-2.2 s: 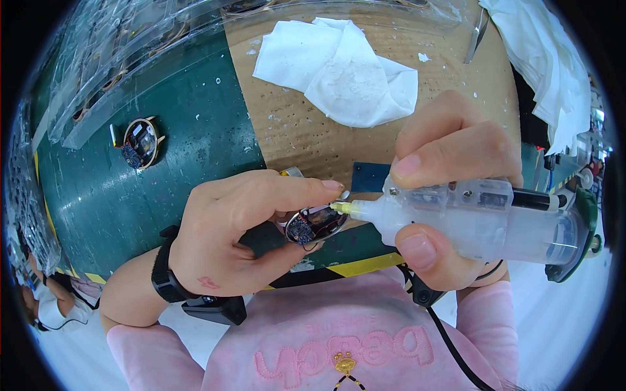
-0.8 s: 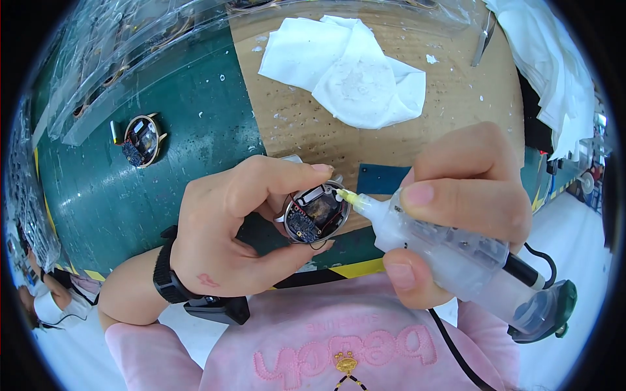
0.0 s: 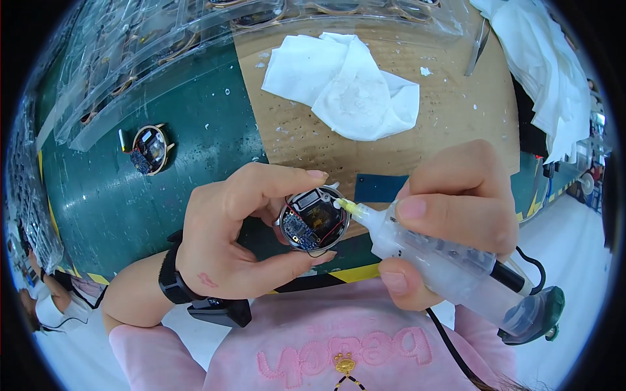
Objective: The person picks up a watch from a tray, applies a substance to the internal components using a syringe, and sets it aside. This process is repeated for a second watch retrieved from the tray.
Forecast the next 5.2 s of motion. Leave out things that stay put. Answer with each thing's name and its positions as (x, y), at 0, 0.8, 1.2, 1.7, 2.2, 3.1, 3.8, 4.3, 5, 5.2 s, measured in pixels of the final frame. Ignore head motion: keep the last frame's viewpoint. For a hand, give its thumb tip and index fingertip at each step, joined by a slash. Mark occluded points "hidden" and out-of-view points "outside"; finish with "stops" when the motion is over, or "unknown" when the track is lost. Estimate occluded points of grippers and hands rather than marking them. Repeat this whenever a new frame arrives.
glue syringe with yellow tip: (450, 269) (442, 280) (442, 288) (507, 221) (458, 122) (470, 154) (467, 161) (471, 148) (448, 117) (464, 108)
open silver watch case: (314, 219) (315, 216) (318, 221) (312, 200) (51, 112) hidden hidden hidden hidden hidden
open rose-gold watch case: (150, 150) (150, 150) (150, 150) (150, 150) (150, 150) (150, 150) (150, 150) (150, 150) (142, 180) (219, 212)
left hand: (312, 253)/(319, 176) (317, 257)/(313, 170) (318, 259)/(318, 176) (321, 236)/(318, 163) (72, 128)/(41, 103) unknown
right hand: (370, 281)/(406, 210) (361, 287)/(394, 228) (357, 295)/(390, 241) (441, 210)/(465, 150) (397, 105)/(410, 87) (408, 137)/(426, 114) (413, 146)/(428, 121) (404, 127)/(419, 101) (381, 100)/(392, 75) (395, 89)/(400, 68)

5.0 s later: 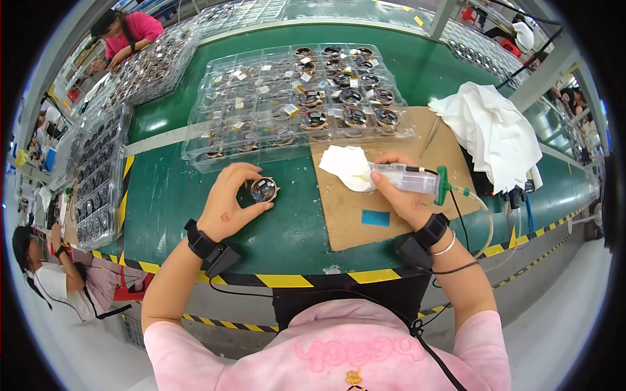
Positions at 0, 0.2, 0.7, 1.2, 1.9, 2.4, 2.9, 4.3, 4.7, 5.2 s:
glue syringe with yellow tip: (407, 180) (413, 173) (419, 180) (414, 187) (426, 187) (397, 222) (393, 232) (401, 223) (405, 222) (406, 220)
open rose-gold watch case: (263, 190) (303, 202) (351, 210) (340, 212) (348, 212) (349, 216) stops
left hand: (266, 207)/(261, 177) (306, 224)/(301, 187) (356, 230)/(354, 192) (330, 208)/(345, 194) (348, 232)/(352, 194) (356, 237)/(347, 205) (354, 238)/(347, 205) (352, 243)/(349, 205) (351, 246)/(353, 204) (347, 253)/(354, 203)
right hand: (372, 176)/(378, 164) (377, 169)/(380, 160) (383, 175)/(385, 161) (380, 187)/(384, 170) (398, 189)/(403, 167) (364, 239)/(372, 206) (361, 239)/(366, 213) (367, 241)/(376, 208) (372, 243)/(381, 207) (375, 241)/(384, 205)

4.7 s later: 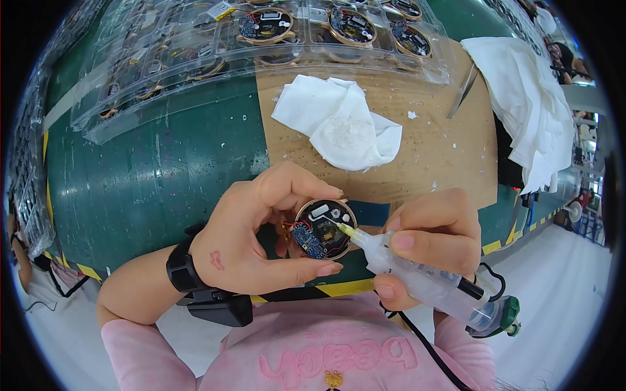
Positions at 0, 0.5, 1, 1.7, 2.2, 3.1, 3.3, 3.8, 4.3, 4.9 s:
glue syringe with yellow tip: (432, 279) (435, 275) (438, 272) (439, 272) (447, 264) (460, 249) (454, 235) (451, 231) (452, 235) (451, 238)
left hand: (325, 271)/(335, 196) (319, 281)/(336, 198) (314, 272)/(335, 199) (320, 268)/(344, 201) (320, 267)/(344, 200) (323, 253)/(348, 199) (318, 250)/(351, 204) (314, 248)/(354, 207) stops
right hand: (363, 289)/(395, 242) (370, 291)/(402, 238) (378, 287)/(412, 229) (375, 272)/(405, 234) unknown

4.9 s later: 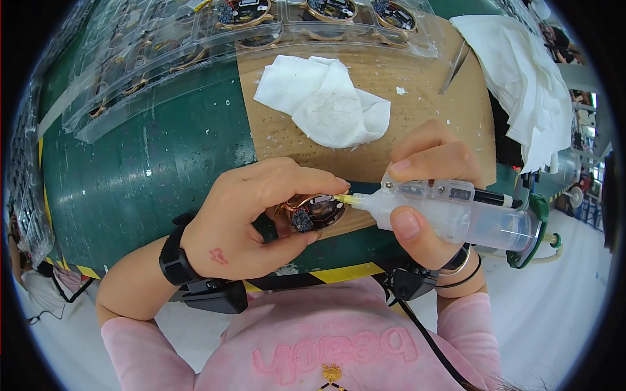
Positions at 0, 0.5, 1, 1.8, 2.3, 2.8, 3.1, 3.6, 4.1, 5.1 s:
glue syringe with yellow tip: (448, 214) (446, 219) (443, 227) (433, 242) (418, 255) (410, 260) (393, 272) (391, 277) (392, 279) (396, 277)
left hand: (304, 228)/(341, 185) (304, 230)/(339, 185) (304, 231)/(334, 181) (304, 234)/(323, 175) (310, 228)/(326, 176) (304, 237)/(323, 173) (303, 236)/(322, 171) (311, 238)/(322, 172) (307, 243)/(319, 171) (318, 238)/(325, 176)
right hand: (382, 242)/(397, 174) (380, 253)/(402, 174) (376, 249)/(404, 178) (367, 251)/(397, 189) (349, 273)/(376, 203) (345, 277)/(369, 212) (339, 252)/(355, 234) (339, 251)/(355, 243) (341, 250)/(357, 245) (338, 267)/(361, 243)

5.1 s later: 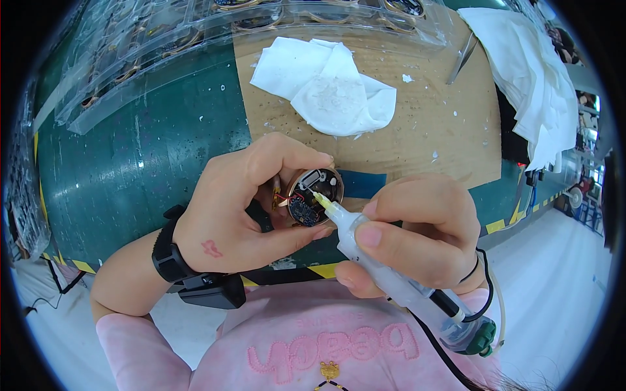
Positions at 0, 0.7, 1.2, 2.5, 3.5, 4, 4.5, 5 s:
glue syringe with yellow tip: (403, 277) (413, 272) (441, 167) (420, 172) (416, 177) (418, 176) (412, 172) (410, 163)
open rose-gold watch case: (315, 196) (312, 188) (252, 126) outside stops
left hand: (318, 231)/(327, 165) (315, 224)/(323, 157) (264, 172)/(263, 82) outside outside outside outside outside
right hand: (340, 264)/(367, 239) (349, 251)/(372, 233) (374, 145)/(396, 111) (360, 151)/(381, 113) (354, 153)/(376, 117) (355, 152)/(378, 116) (354, 149)/(376, 114) (355, 144)/(378, 112)

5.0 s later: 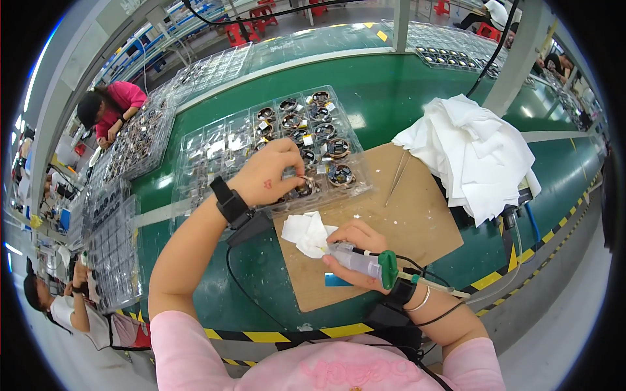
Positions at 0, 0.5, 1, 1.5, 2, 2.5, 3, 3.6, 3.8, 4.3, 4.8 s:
glue syringe with yellow tip: (358, 261) (366, 252) (369, 255) (371, 250) (372, 250) (348, 288) (341, 297) (340, 304) (339, 304) (339, 302) (343, 298)
open rose-gold watch case: (304, 186) (311, 230) (310, 271) (308, 276) (302, 276) (311, 280) stops
left hand: (298, 180)/(299, 171) (301, 224)/(310, 216) (307, 269)/(314, 261) (308, 289)/(313, 260) (307, 302)/(309, 259) (320, 295)/(311, 264) (319, 299)/(311, 265) (317, 298)/(312, 264) (316, 298)/(312, 265) (316, 297)/(311, 263) (314, 302)/(312, 263)
right hand: (327, 258)/(331, 241) (336, 254)/(339, 239) (335, 252)/(336, 237) (337, 252)/(342, 232) (339, 254)/(343, 233) (322, 301)/(327, 271) (315, 303)/(317, 277) (317, 297)/(317, 285) stops

